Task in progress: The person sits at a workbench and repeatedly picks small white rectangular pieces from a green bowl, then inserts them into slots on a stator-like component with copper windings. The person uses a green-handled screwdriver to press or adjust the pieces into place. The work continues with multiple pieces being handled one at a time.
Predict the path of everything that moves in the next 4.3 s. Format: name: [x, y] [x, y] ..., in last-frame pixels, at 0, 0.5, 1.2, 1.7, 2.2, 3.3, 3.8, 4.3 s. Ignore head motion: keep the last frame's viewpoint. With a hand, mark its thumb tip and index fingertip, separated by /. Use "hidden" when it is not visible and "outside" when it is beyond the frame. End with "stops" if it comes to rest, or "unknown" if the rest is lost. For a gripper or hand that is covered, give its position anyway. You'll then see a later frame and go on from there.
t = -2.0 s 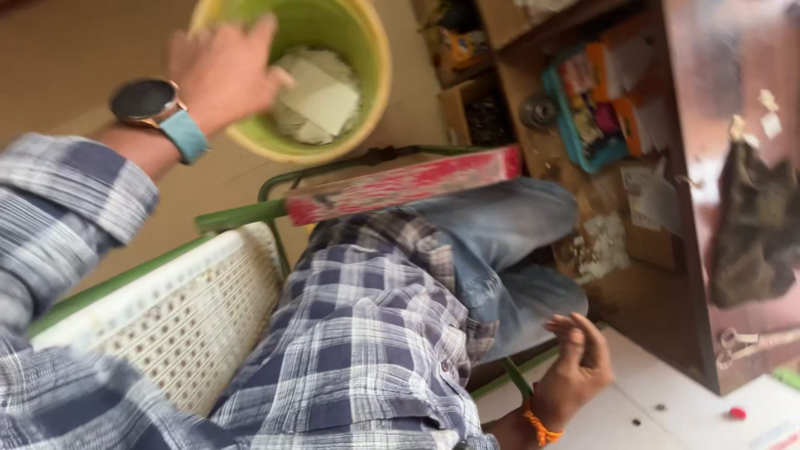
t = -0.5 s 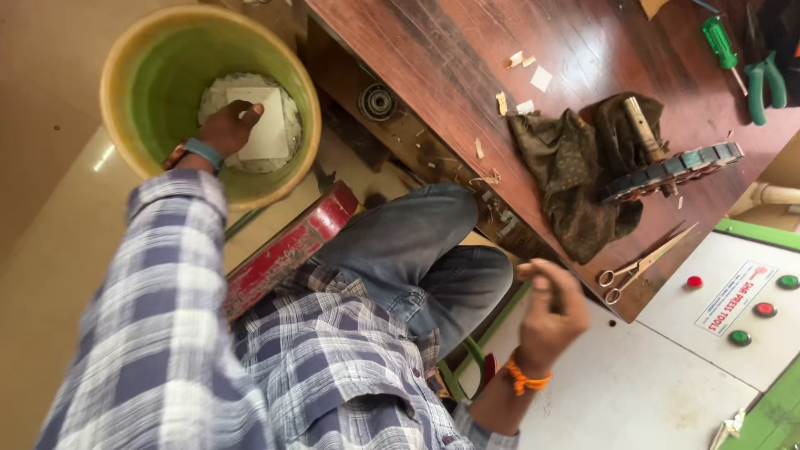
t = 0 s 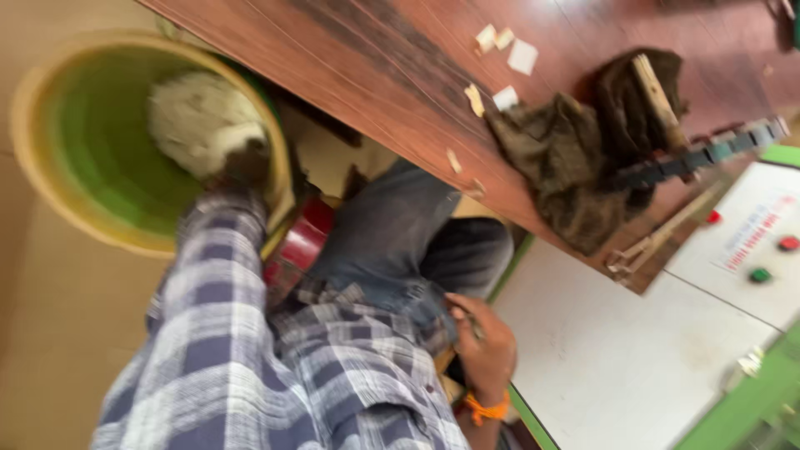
printed paper slip: [240, 141] [149, 146] [158, 136] stops
left hand: [270, 147]/[251, 112] [225, 129]/[233, 96] [263, 108]/[218, 82] [200, 79]/[218, 100] [389, 49]/[382, 50] unknown
right hand: [456, 306]/[453, 293] [490, 264]/[486, 255] [467, 301]/[467, 279] [514, 299]/[506, 276] [527, 309]/[519, 296] [521, 295]/[512, 283] [519, 294]/[510, 281] [536, 312]/[529, 288]

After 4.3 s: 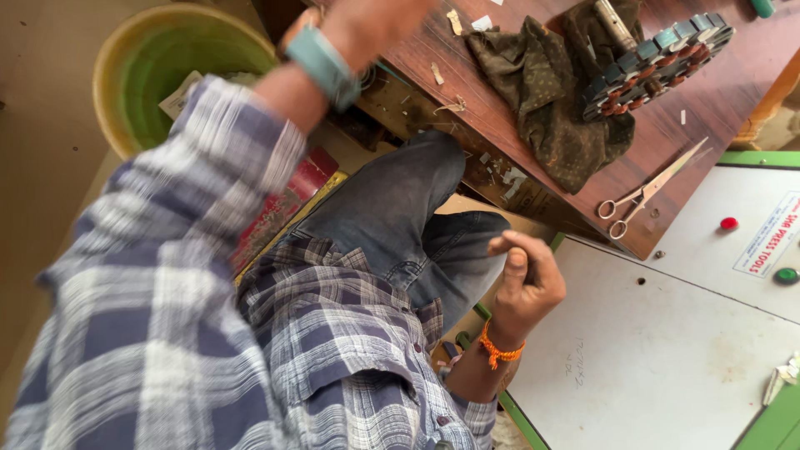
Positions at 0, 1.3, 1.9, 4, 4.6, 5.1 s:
small white insulation piece: hidden [588, 279] [612, 225] hidden hidden hidden
right hand: [516, 246]/[512, 231] [594, 295]/[605, 281] [610, 231]/[611, 238] [682, 79]/[688, 78] [651, 191]/[643, 193] [554, 199]/[543, 195]

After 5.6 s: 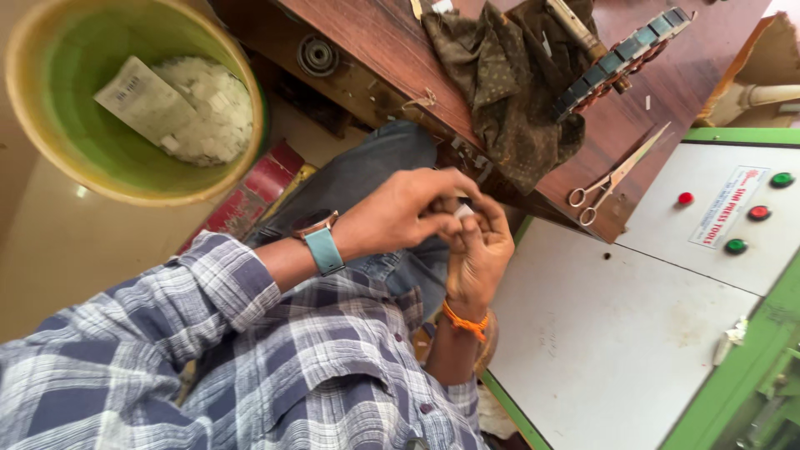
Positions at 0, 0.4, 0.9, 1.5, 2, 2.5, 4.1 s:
stator with copper windings and shaft: [622, 63] [622, 63] [622, 63] [612, 39] [621, 37] [614, 35] [627, 64]
small white insulation piece: [462, 212] [505, 254] hidden hidden [617, 60] [592, 69] hidden
left hand: [456, 224]/[472, 199] [475, 272]/[494, 266] [527, 246]/[511, 233] [565, 91]/[590, 30] [573, 90]/[604, 11] [560, 87]/[586, 19] outside
right hand: [469, 216]/[476, 203] [501, 256]/[506, 257] [526, 244]/[527, 242] [608, 56]/[613, 63] [593, 70]/[625, 53] [596, 78]/[609, 70] [541, 163]/[558, 137]

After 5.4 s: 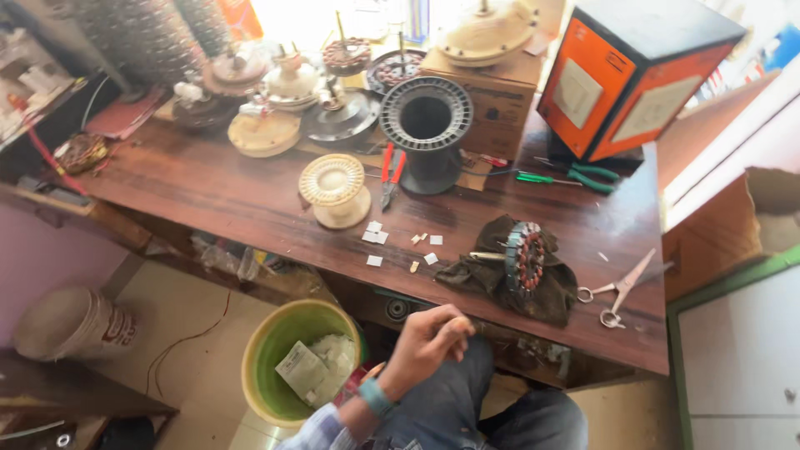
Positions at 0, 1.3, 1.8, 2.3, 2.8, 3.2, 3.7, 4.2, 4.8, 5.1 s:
small white insulation piece: [374, 260] [374, 260] [374, 260] [374, 260] [373, 268] [373, 273] [444, 333] [479, 392] hidden hidden

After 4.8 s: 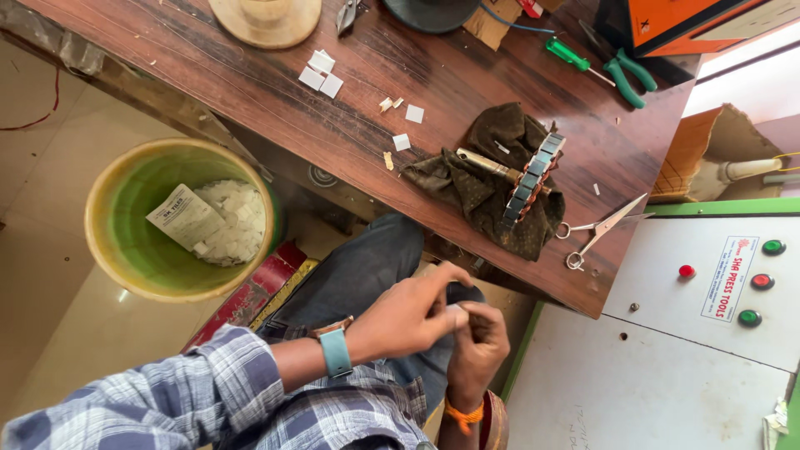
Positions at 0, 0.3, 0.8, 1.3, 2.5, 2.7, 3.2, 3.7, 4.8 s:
left hand: [459, 318]/[466, 283] [456, 360]/[463, 344] [499, 344]/[474, 334] [529, 223]/[525, 183] [520, 229]/[527, 164] [521, 230]/[529, 165] [521, 231]/[530, 166] [524, 232]/[533, 164] [365, 109]/[367, 80]
right hand: [456, 312]/[466, 307] [478, 334]/[474, 328] [494, 337]/[500, 333] [554, 196]/[559, 197] [556, 194]/[568, 192] [558, 194]/[569, 195] [551, 192]/[562, 186] [555, 196]/[561, 191] [579, 236]/[569, 221]

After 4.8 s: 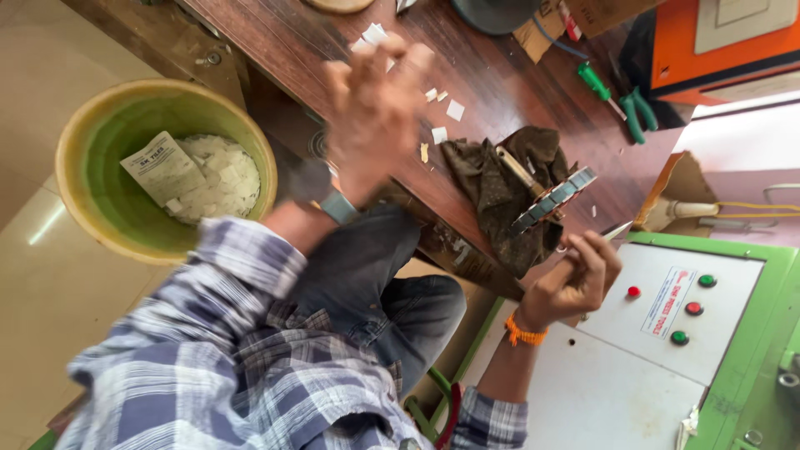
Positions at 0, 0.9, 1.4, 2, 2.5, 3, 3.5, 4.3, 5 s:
small white insulation piece: hidden [437, 293] hidden hidden hidden hidden [571, 197] hidden hidden
left hand: [406, 95]/[417, 66] [437, 292]/[435, 279] [458, 360]/[466, 346] [512, 345]/[501, 331] [526, 239]/[543, 190] [526, 210]/[556, 172] [545, 220]/[568, 173] [517, 187]/[522, 132] unknown
right hand: [577, 252]/[573, 237] [456, 304]/[452, 286] [467, 341]/[465, 336] [510, 340]/[506, 340] [546, 215]/[555, 221] [556, 194]/[566, 196] [569, 201]/[579, 199] [573, 212]/[578, 212] [554, 275]/[554, 274]

